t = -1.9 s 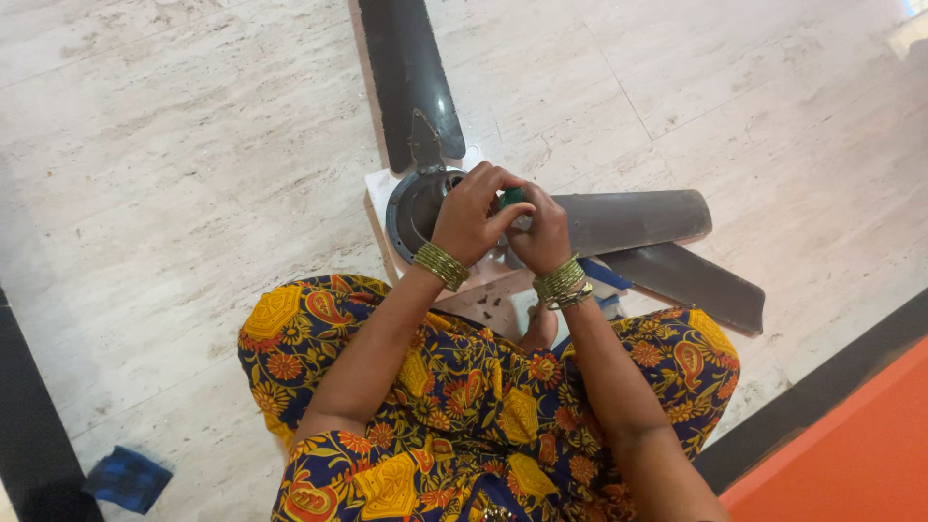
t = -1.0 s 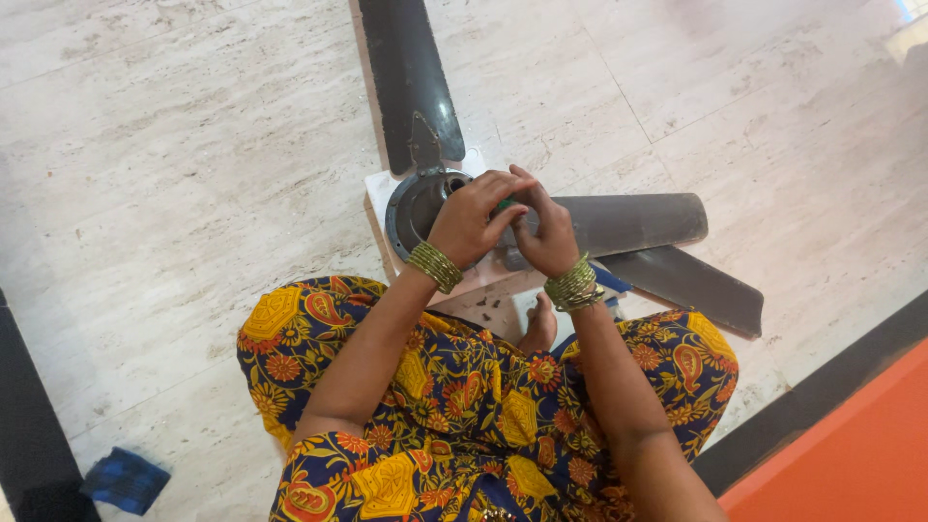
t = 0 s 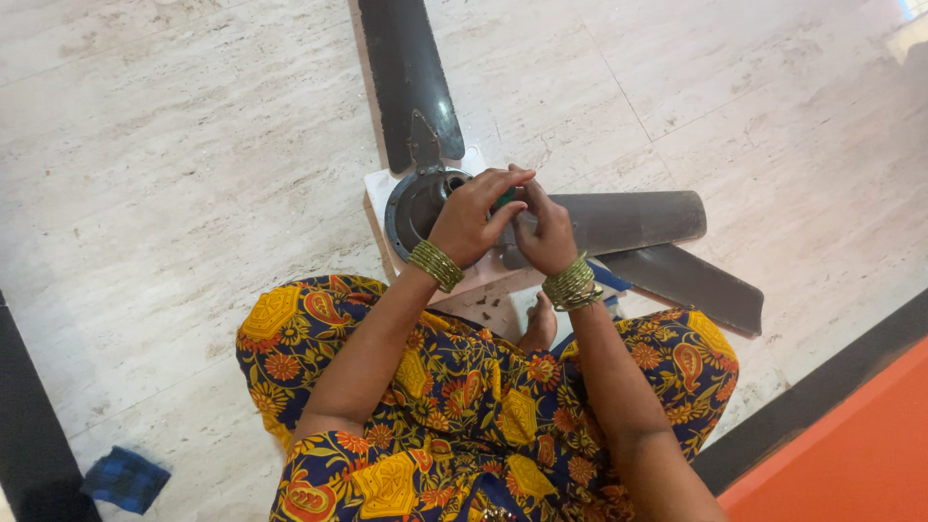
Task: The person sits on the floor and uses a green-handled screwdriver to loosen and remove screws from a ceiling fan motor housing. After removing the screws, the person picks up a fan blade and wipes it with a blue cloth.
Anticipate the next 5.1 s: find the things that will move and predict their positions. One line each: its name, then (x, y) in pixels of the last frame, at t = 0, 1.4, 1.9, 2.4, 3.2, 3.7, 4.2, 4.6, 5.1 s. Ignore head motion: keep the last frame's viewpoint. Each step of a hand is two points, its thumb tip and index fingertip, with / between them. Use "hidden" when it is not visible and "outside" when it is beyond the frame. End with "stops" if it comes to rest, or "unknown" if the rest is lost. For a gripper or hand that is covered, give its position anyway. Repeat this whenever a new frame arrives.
green-handled screwdriver: (506, 200) (512, 199) (515, 200) (501, 197) (464, 188) (443, 179) stops
left hand: (520, 205)/(531, 171) (524, 210)/(533, 172) (530, 209)/(523, 187) (522, 203)/(514, 187) (482, 185)/(474, 167) (436, 166)/(431, 150) stops
right hand: (515, 211)/(514, 166) (518, 222)/(521, 172) (518, 213)/(519, 172) (520, 231)/(519, 190) (500, 227)/(498, 221) (506, 234)/(504, 222) (508, 233)/(504, 226) (495, 305)/(488, 303) (490, 329)/(492, 318)

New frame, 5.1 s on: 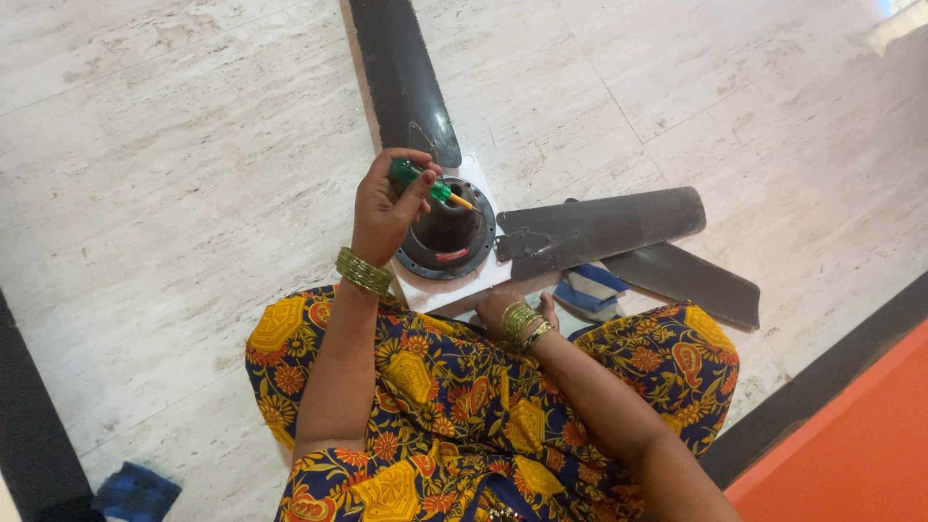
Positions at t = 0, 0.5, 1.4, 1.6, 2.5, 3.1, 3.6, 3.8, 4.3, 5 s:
green-handled screwdriver: (435, 188) (433, 189) (442, 194) (445, 194) (448, 199) (473, 216) (512, 207) (516, 208) (505, 218) (489, 272)
dark grey fan blade: (603, 226) (603, 229) (630, 237) (694, 245) (676, 284) (690, 288) stops
dark grey fan blade: (676, 276) (676, 276) (676, 276) (696, 300) (694, 267) stops
dark grey fan blade: (399, 77) (399, 77) (399, 77) (399, 77) (399, 77) (399, 77) (399, 77) (399, 77) (399, 77) (558, 108)
left hand: (429, 175)/(426, 162) (430, 176)/(426, 164) (441, 181)/(437, 169) (442, 180)/(438, 168) (445, 187)/(441, 175) (479, 210)/(477, 197) (449, 189)/(427, 158) (417, 224)/(387, 223) (438, 247)/(397, 215) (446, 252)/(419, 172)
right hand: (490, 332)/(492, 321) (522, 257)/(532, 255) (549, 283)/(537, 196) (589, 250)/(608, 163) (584, 275)/(597, 198) (532, 225)/(534, 180) (509, 220)/(513, 207) (502, 213)/(513, 204) (491, 226)/(500, 212) (476, 286)/(485, 260)

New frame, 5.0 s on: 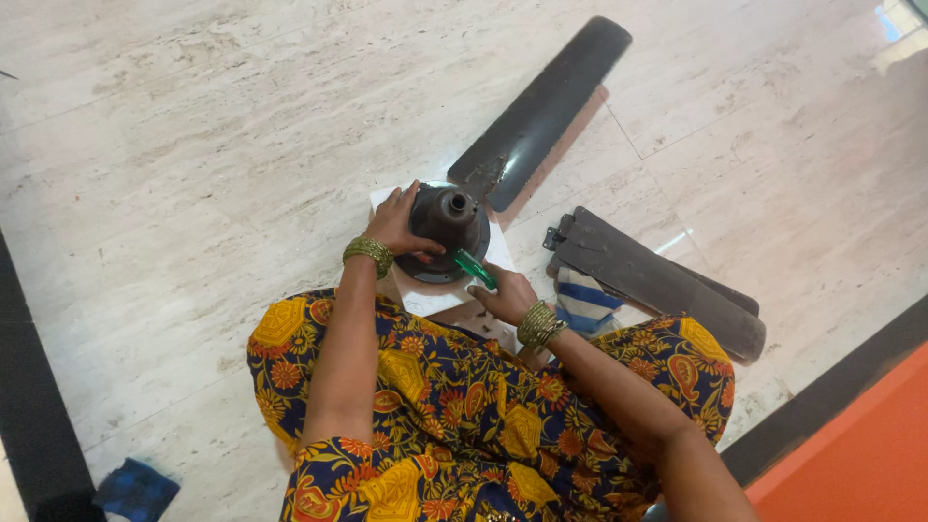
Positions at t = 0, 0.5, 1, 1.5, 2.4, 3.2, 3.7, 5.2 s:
green-handled screwdriver: (484, 276) (516, 214) (515, 214) (512, 277) (572, 176) (519, 205) stops
dark grey fan blade: (542, 113) (541, 115) (567, 126) (638, 241) stops
left hand: (442, 256)/(416, 179) (425, 283)/(384, 214) (416, 275)/(390, 202) (401, 239)/(391, 204) (443, 222)/(417, 168) (464, 234)/(456, 185) stops
right hand: (472, 289)/(480, 264) (527, 210)/(515, 195) (522, 209)/(526, 209) (526, 268)/(530, 267) (555, 183)/(557, 167) (506, 206)/(512, 200) (506, 205)/(514, 201) (510, 208)/(520, 202)

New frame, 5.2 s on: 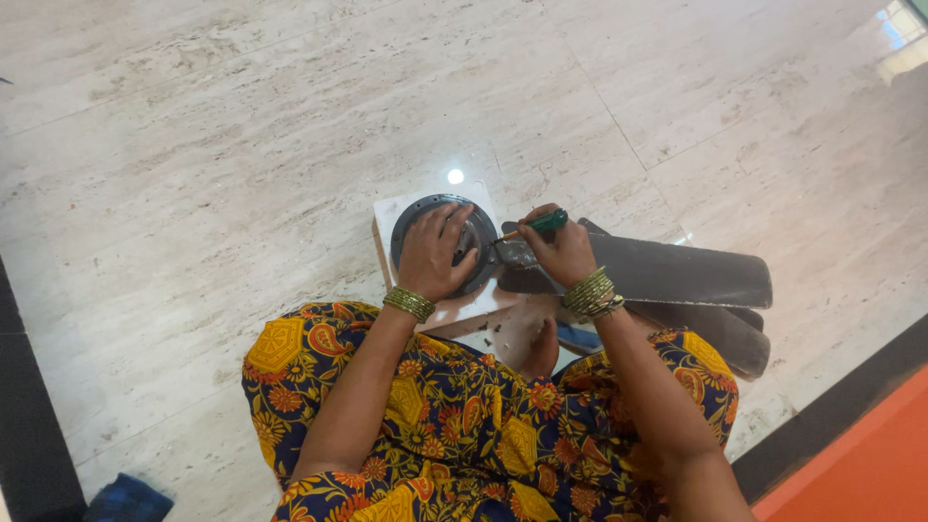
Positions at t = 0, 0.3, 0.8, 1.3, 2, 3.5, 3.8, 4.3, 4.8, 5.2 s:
green-handled screwdriver: (534, 226) (535, 227) (531, 228) (581, 200) (566, 245) (531, 224) (529, 226) (530, 227) (534, 225) (539, 223)
dark grey fan blade: (641, 270) (641, 270) (641, 270) (641, 270) (652, 307) (640, 310) stops
left hand: (475, 251)/(469, 204) (496, 262)/(495, 224) (462, 230)/(456, 198) (441, 295)/(388, 223) (430, 291)/(394, 229) (506, 308)/(487, 258) (511, 304)/(489, 256) (511, 300)/(490, 251) (510, 299)/(492, 252) (445, 240)/(447, 225)
right hand: (521, 229)/(530, 223) (520, 230)/(529, 224) (518, 233)/(526, 221) (567, 202)/(583, 190) (577, 257)/(576, 246) (520, 227)/(530, 216) (518, 228)/(529, 218) (519, 228)/(531, 218) (518, 227)/(535, 222) (527, 223)/(539, 216)

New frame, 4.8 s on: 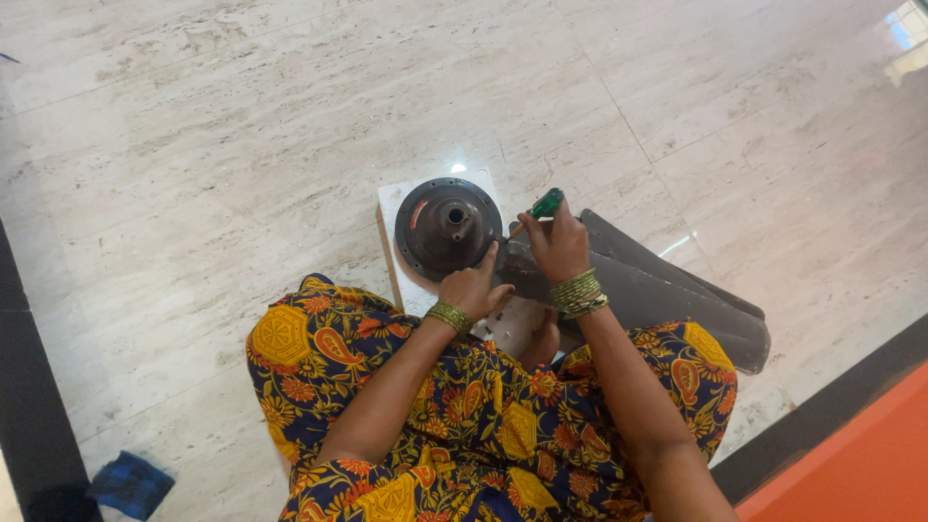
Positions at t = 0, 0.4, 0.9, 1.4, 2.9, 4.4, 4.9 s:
green-handled screwdriver: (536, 212) (542, 209) (528, 215) (533, 211) (521, 222) stops
left hand: (512, 286)/(494, 240) (448, 224)/(450, 210) (472, 228)/(434, 185) (469, 226)/(443, 191) (496, 241)/(473, 190) (525, 227)/(523, 205) (523, 228)/(527, 205)
right hand: (520, 213)/(538, 208) (530, 209)/(542, 202) (516, 215)/(529, 208) (520, 211)/(536, 205) (512, 233)/(514, 218) (516, 231)/(525, 210) (518, 233)/(522, 210)

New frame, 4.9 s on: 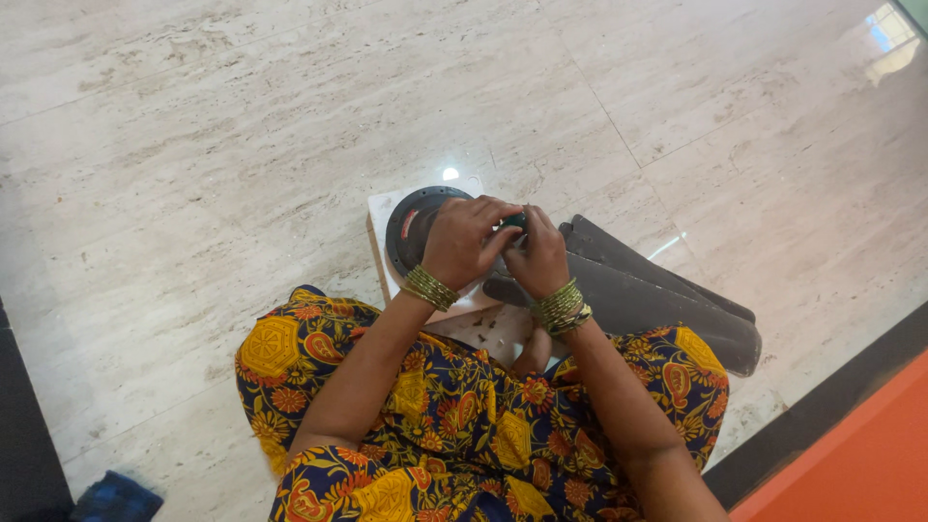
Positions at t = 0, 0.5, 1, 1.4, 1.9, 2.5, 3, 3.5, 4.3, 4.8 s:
left hand: (516, 230)/(519, 207) (385, 259)/(369, 226) (406, 272)/(386, 216) (405, 269)/(387, 215) stops
right hand: (510, 235)/(514, 212) (515, 224)/(528, 188) (522, 205)/(529, 187) (525, 209)/(528, 186) (526, 206)/(524, 190) (528, 207)/(525, 192) (539, 204)/(531, 183) stops

